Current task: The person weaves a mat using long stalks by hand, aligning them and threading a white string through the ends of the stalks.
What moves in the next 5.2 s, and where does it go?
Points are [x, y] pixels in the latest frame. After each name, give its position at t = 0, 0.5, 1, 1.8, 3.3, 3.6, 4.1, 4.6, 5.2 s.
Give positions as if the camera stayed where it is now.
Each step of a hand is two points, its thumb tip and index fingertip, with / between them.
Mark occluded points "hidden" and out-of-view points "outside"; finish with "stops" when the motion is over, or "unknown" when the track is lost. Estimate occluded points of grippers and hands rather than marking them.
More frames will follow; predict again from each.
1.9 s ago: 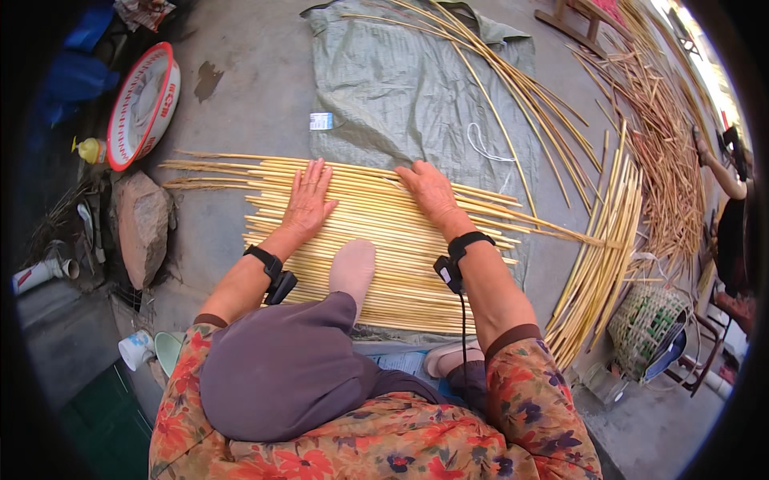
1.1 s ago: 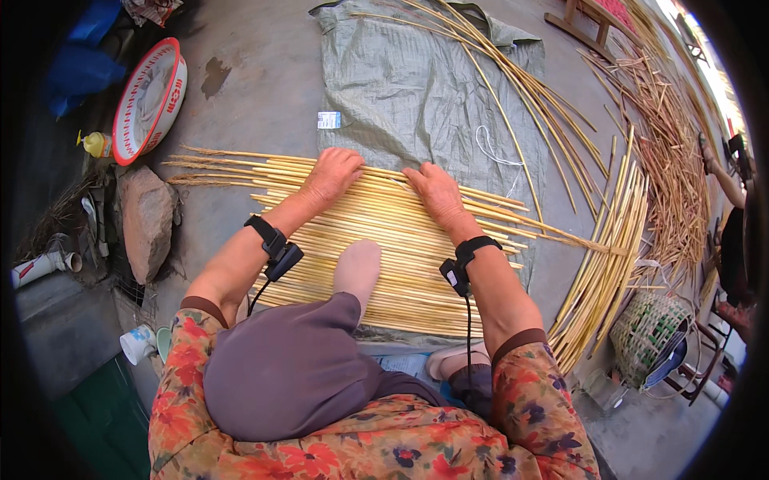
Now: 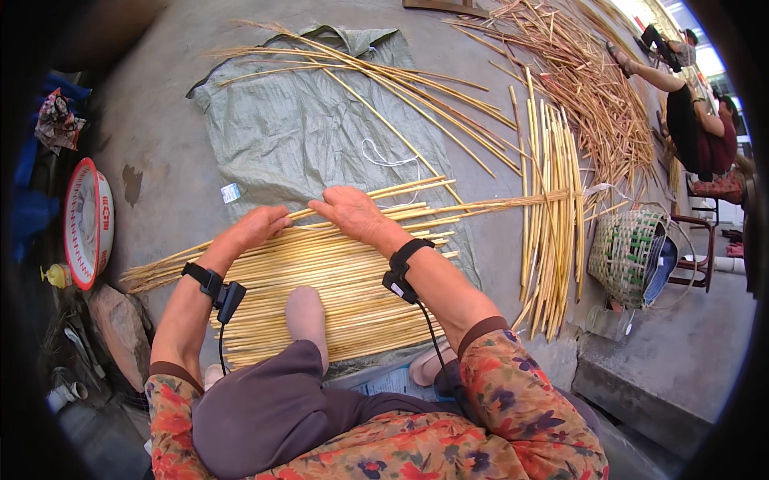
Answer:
pair of long yellow stalks: [294, 215] [245, 205] [229, 195] [180, 250] [86, 370] [92, 345] [172, 277] [191, 262] [180, 278]
white string with needle: [380, 158] [380, 158] [372, 155] [393, 190] [399, 226] [390, 211] [400, 201] stops
left hand: [289, 220]/[282, 224] [265, 201]/[259, 213] [264, 197]/[257, 212] [255, 209]/[252, 223] [288, 210]/[289, 228] [276, 214]/[278, 234] [277, 212]/[280, 233] [276, 216]/[281, 238] [286, 230]/[289, 247]
right hand: [329, 213]/[314, 204] [385, 196]/[383, 189] [386, 166]/[387, 166] [393, 161]/[395, 156] [319, 234]/[320, 236] [303, 232]/[302, 223] [305, 239]/[294, 219] [307, 243]/[292, 224] [306, 243]/[299, 237]

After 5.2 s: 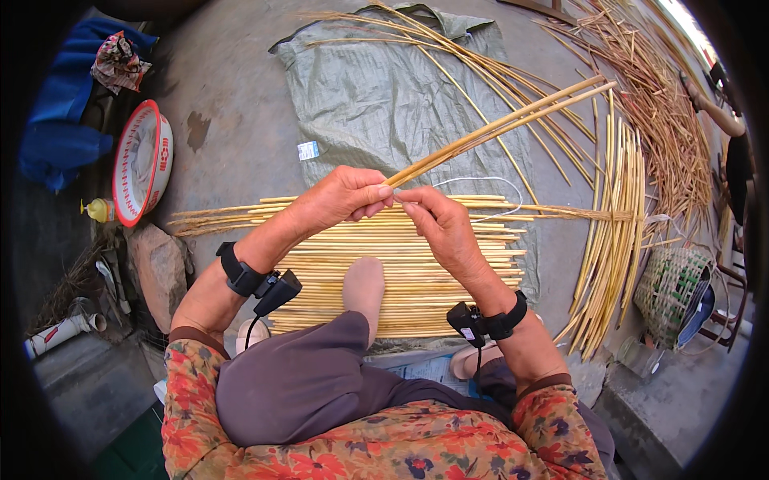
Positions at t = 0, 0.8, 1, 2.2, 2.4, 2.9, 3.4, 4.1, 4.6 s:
pair of long yellow stalks: [390, 182] [388, 201] [388, 203] [394, 226] [393, 222] [388, 223] [386, 223] [388, 228] [386, 230]
white string with needle: [502, 180] [497, 184] [495, 184] [475, 190] [460, 192] [480, 192] [484, 194] [478, 198] [477, 200]
left hand: [390, 188]/[388, 206] [388, 208]/[387, 222] [385, 209]/[385, 222] [384, 238]/[388, 219] [388, 236]/[387, 231] [386, 229]/[382, 245] [386, 230]/[381, 247] [388, 235]/[383, 254] [385, 239]/[379, 256]
right hand: [408, 206]/[400, 199] [406, 219]/[406, 212] [409, 227]/[405, 218] [406, 227]/[405, 216] [407, 230]/[408, 221] [406, 232]/[399, 227] [406, 240]/[394, 232] [415, 246]/[399, 230] [409, 249]/[396, 235]

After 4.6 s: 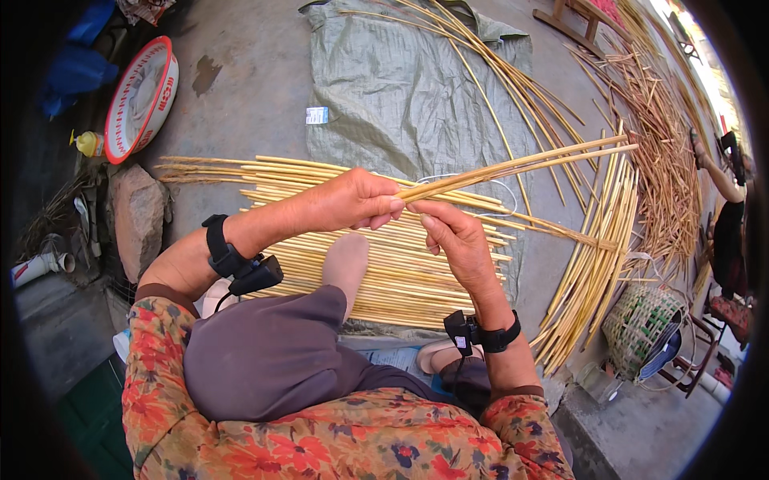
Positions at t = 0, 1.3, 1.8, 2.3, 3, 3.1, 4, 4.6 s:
pair of long yellow stalks: [405, 196] [403, 200] [411, 211] [405, 210] [398, 203] [397, 201] [395, 157] [384, 169]
white string with needle: [501, 185] [474, 177] [481, 180] [482, 178] [471, 179] [469, 178] [403, 184] [474, 136]
left hand: [403, 204]/[391, 221] [399, 212]/[380, 219] [401, 226]/[389, 213] [389, 222]/[389, 209] [393, 215]/[377, 209] [391, 213]/[376, 207] [393, 165]/[380, 160] [376, 174]/[360, 169]
right hand: [424, 220]/[412, 204] [418, 222]/[413, 209] [420, 216]/[415, 208] [415, 218]/[412, 208] [402, 200]/[396, 208] [404, 193]/[398, 205] [395, 152]/[407, 148] [607, 60]/[587, 60]

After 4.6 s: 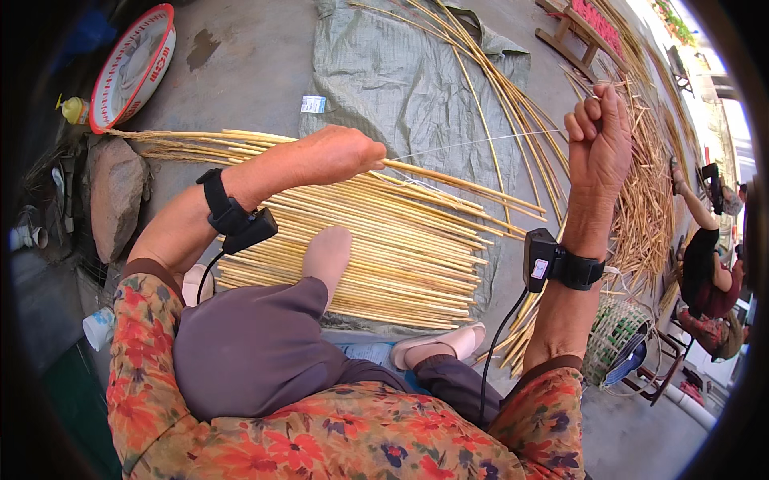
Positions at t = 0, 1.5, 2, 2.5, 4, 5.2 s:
pair of long yellow stalks: [386, 162] [494, 141] [477, 150] [480, 164] [395, 115] [381, 146]
white string with needle: [483, 140] [454, 175] [486, 184] [485, 194] [422, 154] [404, 156]
left hand: [378, 166]/[361, 159] [498, 147]/[481, 143] [482, 158]/[466, 155] [490, 172]/[476, 167] [388, 117]/[370, 111] [364, 149]/[357, 144]
right hand: [615, 91]/[597, 88] [466, 187]/[470, 188] [503, 215]/[503, 217] [501, 215]/[497, 218] [449, 119]/[454, 106] [491, 61]/[474, 63]

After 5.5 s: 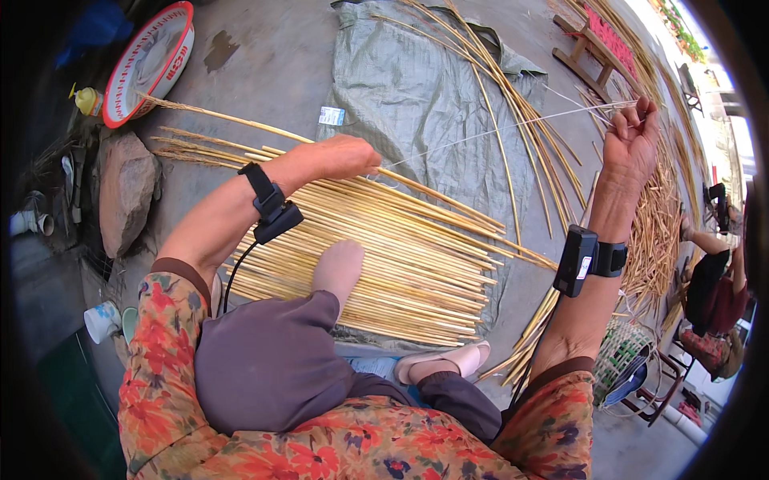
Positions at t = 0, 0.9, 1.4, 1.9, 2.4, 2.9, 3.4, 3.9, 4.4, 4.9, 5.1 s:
white string with needle: [505, 128] [416, 141] [423, 124] [420, 123] [419, 125] [420, 129] [426, 135] [431, 151] [429, 168] [460, 168] [461, 165]
left hand: [369, 175]/[358, 169] [382, 175]/[372, 169] [374, 175]/[365, 173] [370, 185]/[368, 177] [372, 207]/[383, 179] [381, 216]/[392, 187] [389, 209]/[400, 180] [385, 215]/[394, 185] [377, 223]/[383, 189] [376, 216]/[387, 184] [373, 205]/[383, 180]
right hand: [640, 105]/[629, 93] [427, 129]/[425, 135] [458, 96]/[449, 96] [455, 97]/[446, 97] [453, 100]/[445, 99] [458, 99]/[451, 99] [453, 102]/[445, 103] [450, 150]/[441, 151] [477, 155]/[469, 154] [495, 156]/[496, 155] [497, 148]/[495, 151]

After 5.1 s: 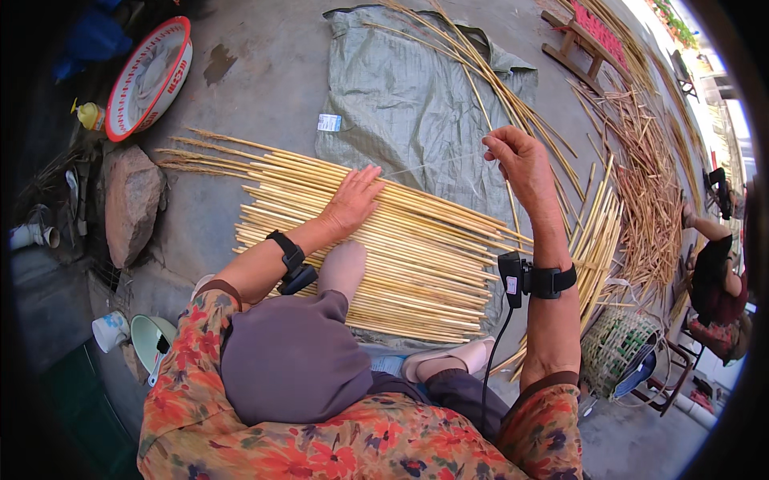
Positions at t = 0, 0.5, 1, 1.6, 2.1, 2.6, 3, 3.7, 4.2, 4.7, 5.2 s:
white string with needle: [454, 160] [439, 171] [523, 173] [417, 179] [452, 172] [447, 174] [455, 180] [447, 188] [556, 270] [534, 277] [486, 195]
left hand: [374, 204]/[383, 180] [376, 208]/[383, 176] [371, 209]/[378, 178] [374, 211]/[382, 178] [373, 205]/[383, 173] [376, 203]/[380, 172] [382, 208]/[385, 175] [389, 147]/[393, 160] [405, 154]/[402, 169] [374, 176]/[375, 167] [380, 168]/[375, 169]
right hand: [487, 141]/[486, 144] [535, 110]/[522, 113] [693, 146]/[683, 127] [432, 170]/[435, 165] [410, 169]/[414, 167] [395, 152]/[398, 150] [407, 158]/[408, 155] [547, 160]/[536, 150] unknown

